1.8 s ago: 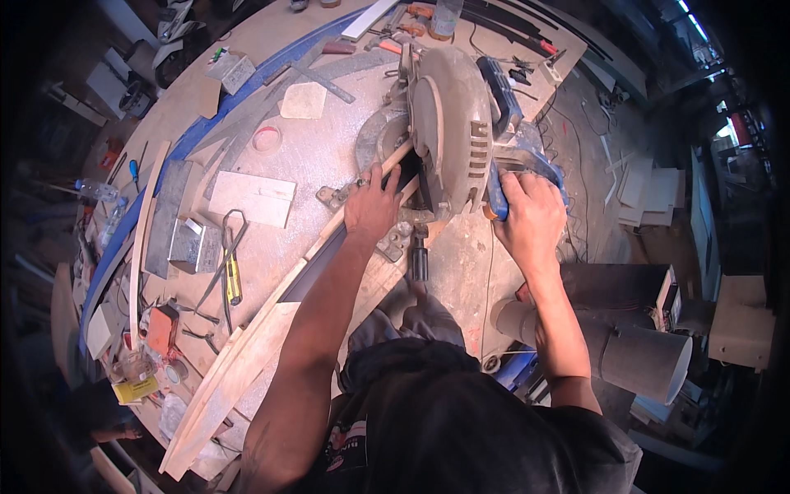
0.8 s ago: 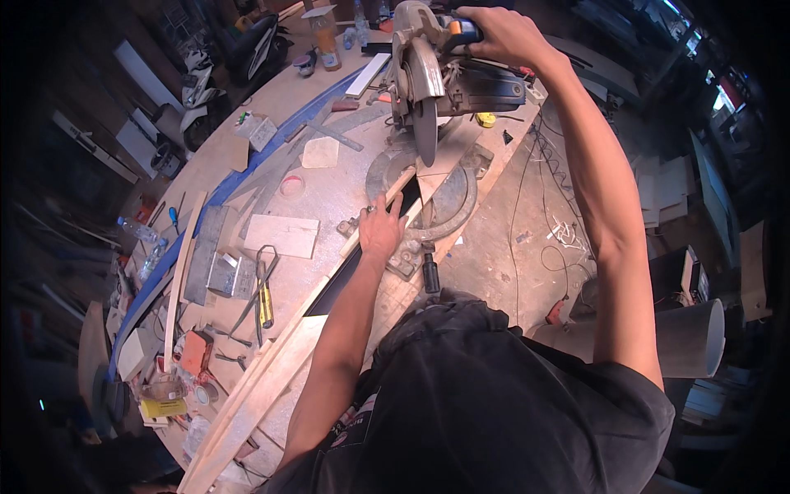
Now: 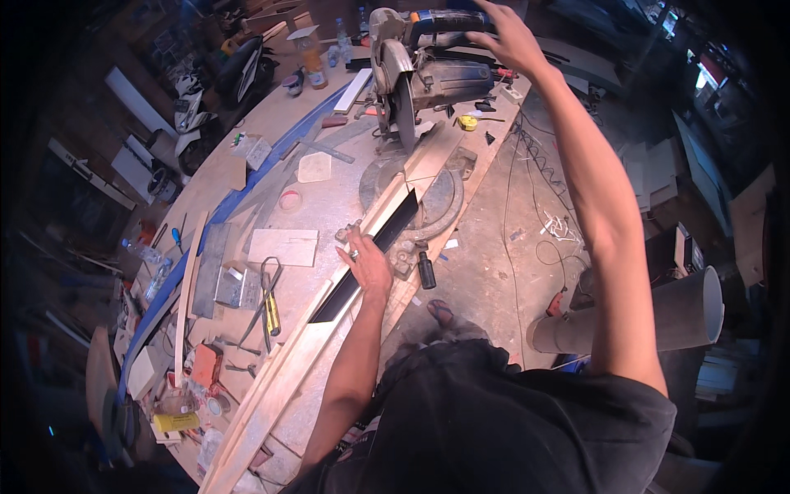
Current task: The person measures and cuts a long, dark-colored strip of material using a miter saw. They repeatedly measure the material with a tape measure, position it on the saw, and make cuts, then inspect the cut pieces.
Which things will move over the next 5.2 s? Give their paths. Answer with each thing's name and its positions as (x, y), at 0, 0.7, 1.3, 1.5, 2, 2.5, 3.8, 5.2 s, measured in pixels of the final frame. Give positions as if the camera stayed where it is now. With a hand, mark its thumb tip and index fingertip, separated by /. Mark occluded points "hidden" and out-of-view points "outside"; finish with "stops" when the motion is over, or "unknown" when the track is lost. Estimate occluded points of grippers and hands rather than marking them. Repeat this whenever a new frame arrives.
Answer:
black mitered strip: (365, 256) (405, 297) (563, 225) (586, 218) (594, 190) (560, 119) (561, 179) (548, 133)
yellow tape measure: (468, 122) (468, 122) (468, 122) (468, 122) (468, 122) (468, 122) (468, 122) (536, 108)
left hand: (385, 254)/(364, 237) (407, 316)/(383, 299) (592, 243)/(579, 233) (604, 229)/(596, 226) (607, 163)/(605, 166) (574, 97)/(565, 98) (596, 208)/(573, 203) (538, 126)/(534, 129)
right hand: (474, 37)/(478, 4) (522, 317)/(530, 313) (578, 282)/(574, 269) (594, 269)/(586, 271) (594, 224)/(585, 231) (564, 155)/(558, 158) (480, 136)/(462, 128) (548, 108)/(533, 97)

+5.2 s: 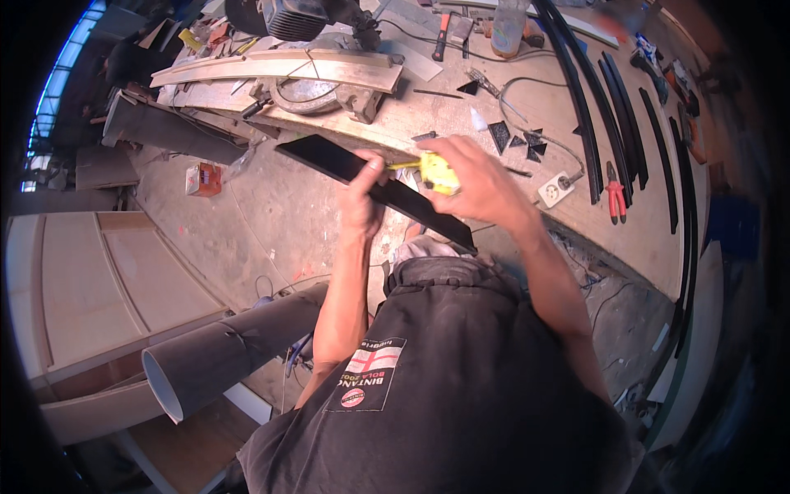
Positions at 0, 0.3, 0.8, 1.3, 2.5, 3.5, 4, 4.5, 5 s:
black mitered strip: (380, 191) (341, 191) (362, 191) (359, 185) (371, 189) (358, 190) (358, 190) (359, 182) (359, 182)
yellow tape measure: (438, 173) (544, 204) (535, 231) (506, 229) (496, 234) (525, 217) stops
left hand: (375, 163)/(372, 158) (280, 162)/(285, 162) (276, 173)/(315, 174) (305, 156)/(338, 148) (311, 139)/(333, 154) (281, 150)/(303, 162) stops
right hand: (438, 194)/(430, 147) (538, 216)/(527, 181) (525, 242)/(521, 219) (498, 235)/(494, 223) (488, 240)/(486, 226) (512, 224)/(511, 207) stops

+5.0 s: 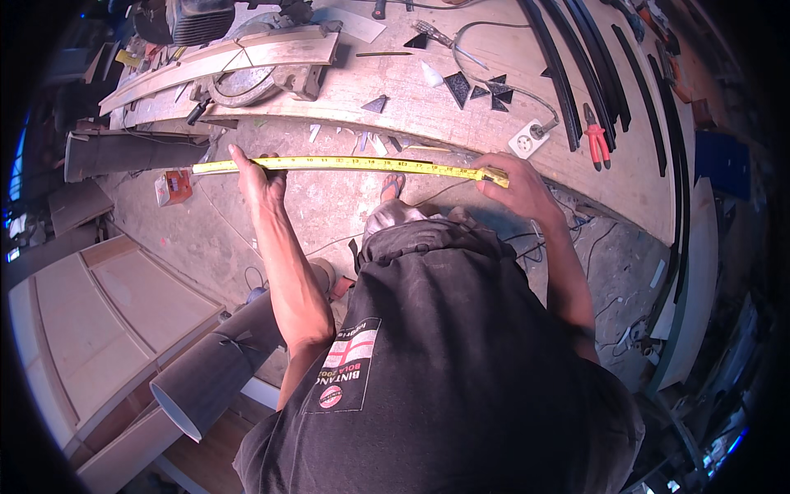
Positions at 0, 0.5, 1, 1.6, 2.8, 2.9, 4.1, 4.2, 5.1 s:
black mitered strip: (315, 163) (315, 164) (318, 170) (331, 182) (176, 222) (177, 223) (171, 157) (161, 146) (154, 101)
yellow tape measure: (495, 178) (496, 179) (496, 180) (501, 175) (463, 104) (463, 104) (442, 94) stops
left hand: (228, 147)/(253, 155) (229, 149)/(255, 156) (232, 151)/(258, 156) (240, 193)/(281, 173) (157, 232)/(188, 204) (157, 234)/(189, 207) (155, 177)/(157, 187) (148, 167)/(152, 178) (144, 118)/(146, 130)
right hand: (480, 185)/(478, 168) (480, 185)/(479, 167) (483, 188)/(480, 167) (496, 181)/(489, 159) (466, 113)/(482, 86) (466, 111)/(485, 88) (162, 130)/(173, 116) (174, 108)/(184, 87) (185, 78)/(196, 65)

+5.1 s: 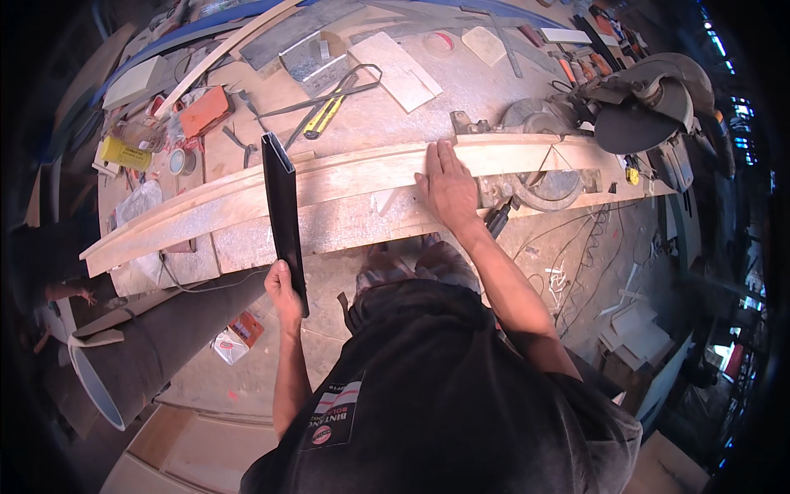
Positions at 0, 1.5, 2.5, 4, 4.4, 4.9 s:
black mitered strip: (284, 222) (264, 197) (443, 202) (337, 153) (340, 161) (271, 158)
left hand: (280, 260)/(290, 279) (262, 246)/(277, 241) (410, 228)/(408, 197) (324, 217)/(305, 197) (330, 225)/(310, 204) (276, 227)/(256, 209)
right hand: (420, 172)/(432, 150) (451, 171)/(477, 151) (503, 205)/(482, 200) (456, 175)/(474, 154) (436, 166)/(459, 150) (349, 193)/(369, 160)

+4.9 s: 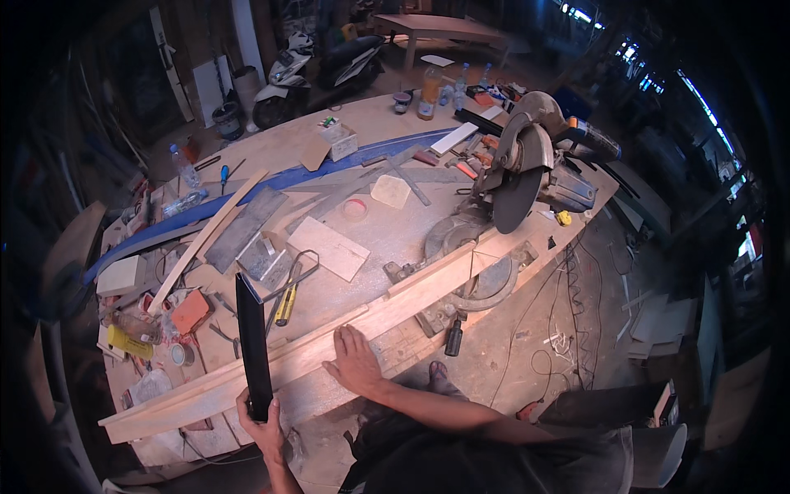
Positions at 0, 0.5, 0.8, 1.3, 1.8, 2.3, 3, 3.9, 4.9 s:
black mitered strip: (254, 348) (226, 375) (284, 362) (422, 331) (426, 296) (425, 289) (427, 288) (456, 279) (456, 279)
left hand: (275, 401)/(255, 389) (259, 427)/(234, 416) (300, 417)/(277, 402) (391, 366)/(381, 342) (401, 321)/(390, 298) (395, 316)/(381, 300) (396, 312)/(378, 284) (491, 406)/(488, 393) (549, 254)/(538, 242)
right hand: (326, 362)/(332, 331) (313, 397)/(306, 378) (343, 404)/(337, 391) (445, 313)/(438, 325) (449, 277)/(445, 289) (442, 279)/(440, 291) (458, 291)/(453, 295) (511, 403)/(513, 405) (570, 404)/(566, 407)

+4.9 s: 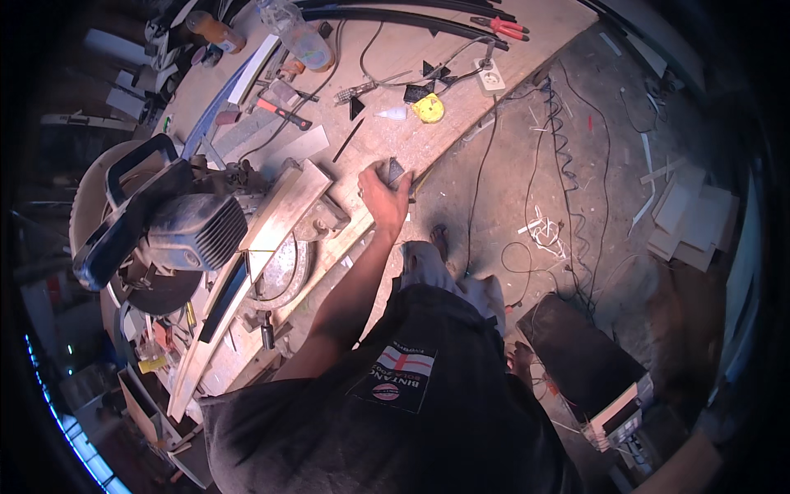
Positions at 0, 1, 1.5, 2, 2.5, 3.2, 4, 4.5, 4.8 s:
black triangular offcut: (393, 170) (441, 145) (377, 181) (360, 168) (369, 155) stops
black triangular offcut: (447, 82) (447, 82) (447, 82) (449, 79) (447, 74) (472, 134) (462, 141) (422, 212) (409, 229)
left hand: (411, 176)/(384, 164) (431, 159)/(423, 150) (392, 173)/(373, 183) (374, 156)/(356, 171) (422, 198)/(400, 196) (465, 140)/(468, 138) (472, 141)/(463, 132) (431, 209)/(404, 206) (415, 226)/(386, 226)
right hand: (517, 343)/(515, 341) (455, 162)/(444, 138) (449, 154)/(446, 145) (446, 85)/(447, 74) (444, 82)/(447, 66) (476, 158)/(470, 124) (476, 143)/(469, 134) (445, 144)/(439, 136) (426, 203)/(404, 192)

